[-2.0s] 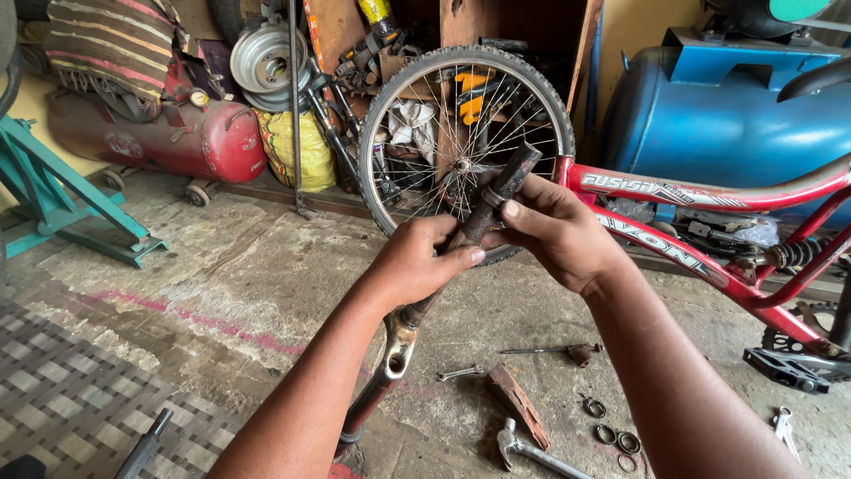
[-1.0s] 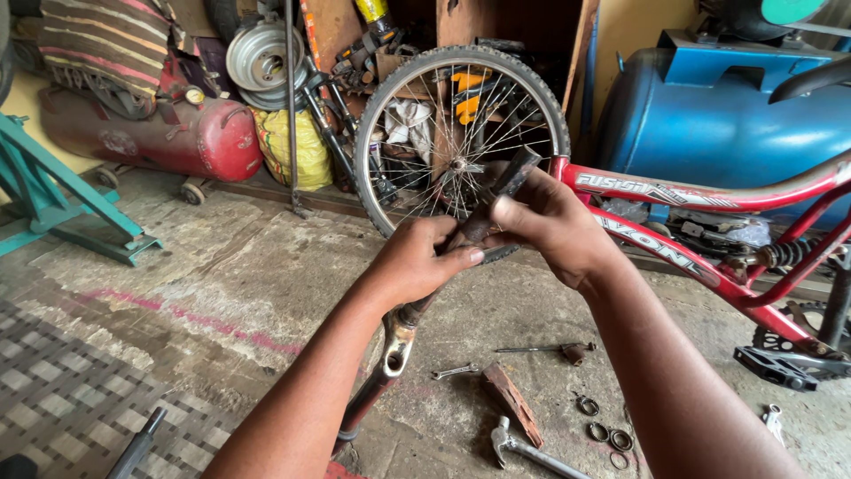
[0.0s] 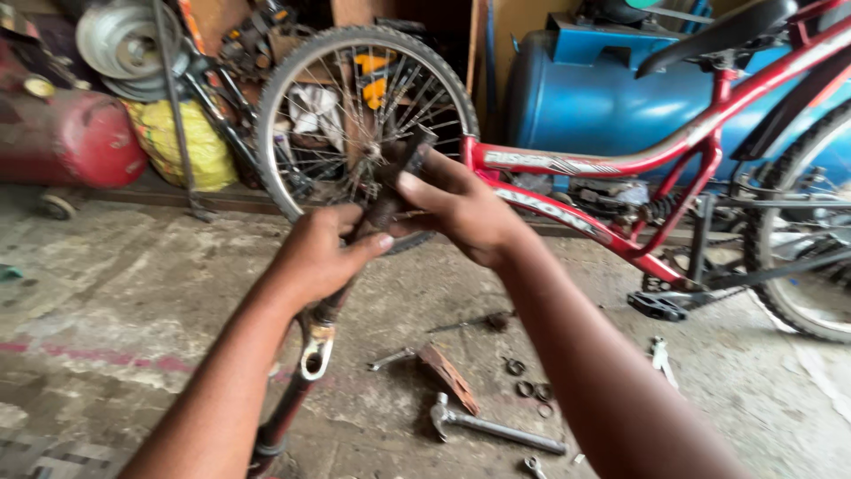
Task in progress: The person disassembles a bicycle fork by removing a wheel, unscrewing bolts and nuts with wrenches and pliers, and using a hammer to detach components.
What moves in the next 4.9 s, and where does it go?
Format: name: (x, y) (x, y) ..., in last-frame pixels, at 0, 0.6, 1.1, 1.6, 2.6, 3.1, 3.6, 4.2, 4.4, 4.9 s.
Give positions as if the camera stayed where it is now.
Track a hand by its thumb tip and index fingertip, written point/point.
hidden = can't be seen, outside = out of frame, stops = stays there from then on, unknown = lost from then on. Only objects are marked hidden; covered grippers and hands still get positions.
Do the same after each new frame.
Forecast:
rusty bicycle fork: (319, 327) (322, 330) (318, 331) (320, 331) (245, 204) (267, 183) (276, 179) (259, 191) (254, 187) (263, 185)
threaded metal headset ring: (392, 190) (404, 193) (401, 186) (404, 188) (211, 58) (236, 76) (241, 75) (230, 79) (227, 76) (231, 69)
left hand: (391, 244)/(378, 231) (397, 243)/(379, 246) (393, 243)/(374, 242) (395, 246)/(376, 246) (269, 132)/(243, 147) (281, 127)/(261, 138) (283, 129)/(277, 140) (287, 132)/(282, 154) (281, 123)/(282, 136) (293, 124)/(292, 144)
right hand: (404, 183)/(395, 161) (400, 190)/(405, 166) (425, 179)/(418, 148) (397, 190)/(405, 164) (217, 78)/(194, 36) (253, 85)/(229, 54) (238, 85)/(241, 59) (240, 88)/(244, 82) (239, 86)/(235, 79) (233, 77)/(237, 73)

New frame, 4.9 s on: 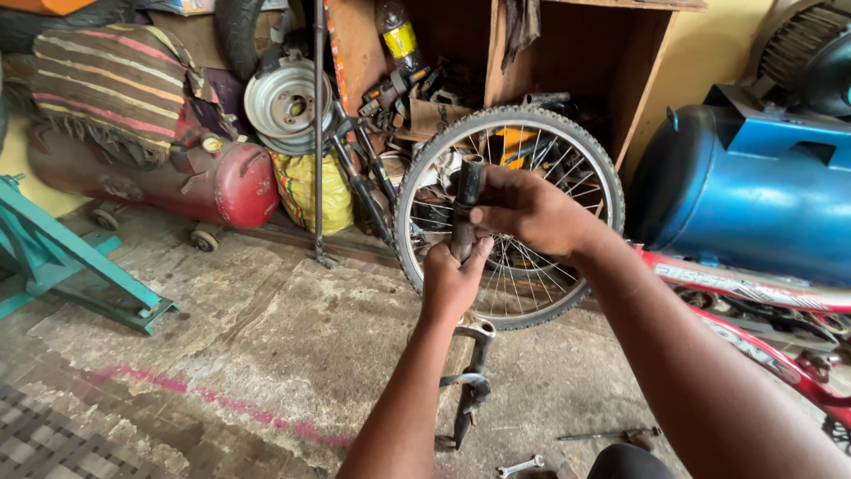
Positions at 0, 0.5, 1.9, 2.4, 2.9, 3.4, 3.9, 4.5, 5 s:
left hand: (488, 241)/(480, 258) (491, 240)/(489, 242) (485, 238)/(487, 242) (489, 240)/(484, 247) stops
right hand: (470, 223)/(467, 211) (472, 213)/(463, 208) (474, 211)/(463, 205) (476, 211)/(468, 185) (462, 214)/(461, 209) (461, 214)/(456, 207) (467, 211)/(462, 209) (467, 209)/(460, 199) (474, 209)/(474, 188)

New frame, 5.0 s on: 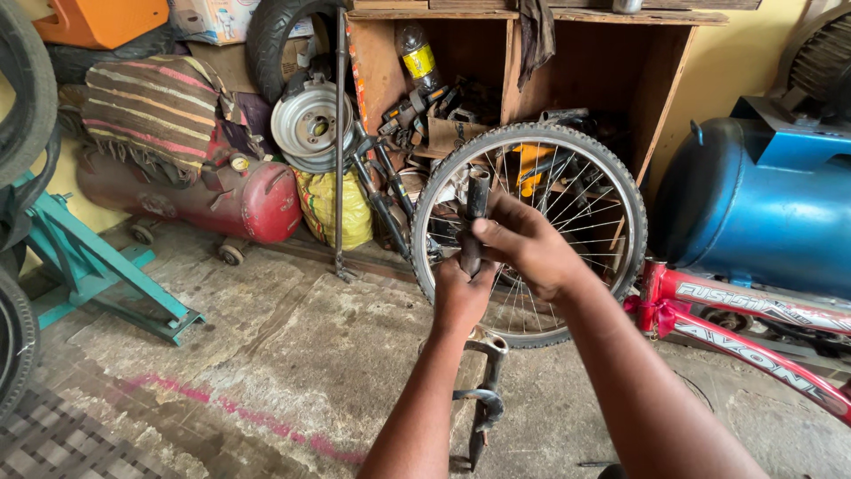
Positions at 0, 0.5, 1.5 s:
right hand: (474, 230)/(476, 208) (468, 234)/(467, 215) (461, 234)/(465, 225)

